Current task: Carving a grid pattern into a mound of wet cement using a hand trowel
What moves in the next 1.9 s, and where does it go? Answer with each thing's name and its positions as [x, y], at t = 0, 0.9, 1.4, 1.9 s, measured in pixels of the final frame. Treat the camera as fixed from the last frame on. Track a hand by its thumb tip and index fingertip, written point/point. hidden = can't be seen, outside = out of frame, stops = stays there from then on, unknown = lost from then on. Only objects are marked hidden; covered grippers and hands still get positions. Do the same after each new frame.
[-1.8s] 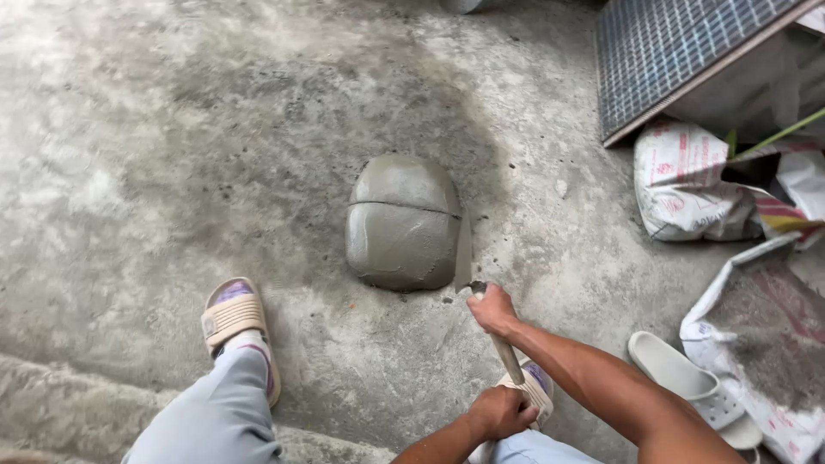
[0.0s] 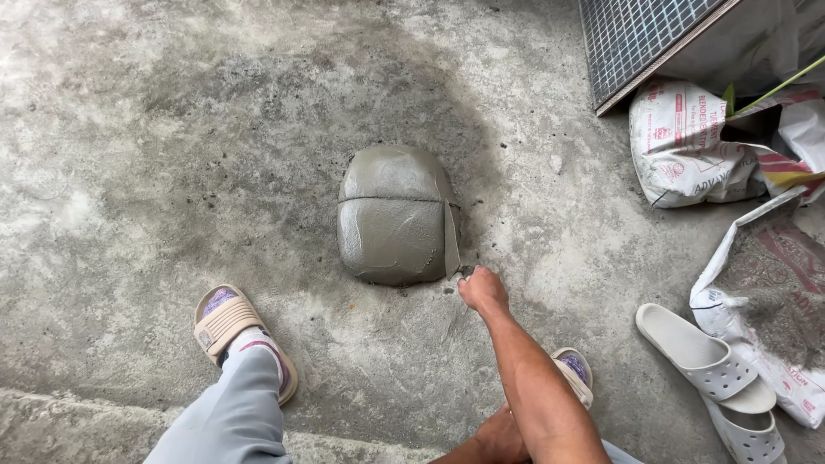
right hand: [461, 286]/[469, 286] [457, 285]/[464, 288] [458, 282]/[474, 276] [462, 284]/[480, 265]

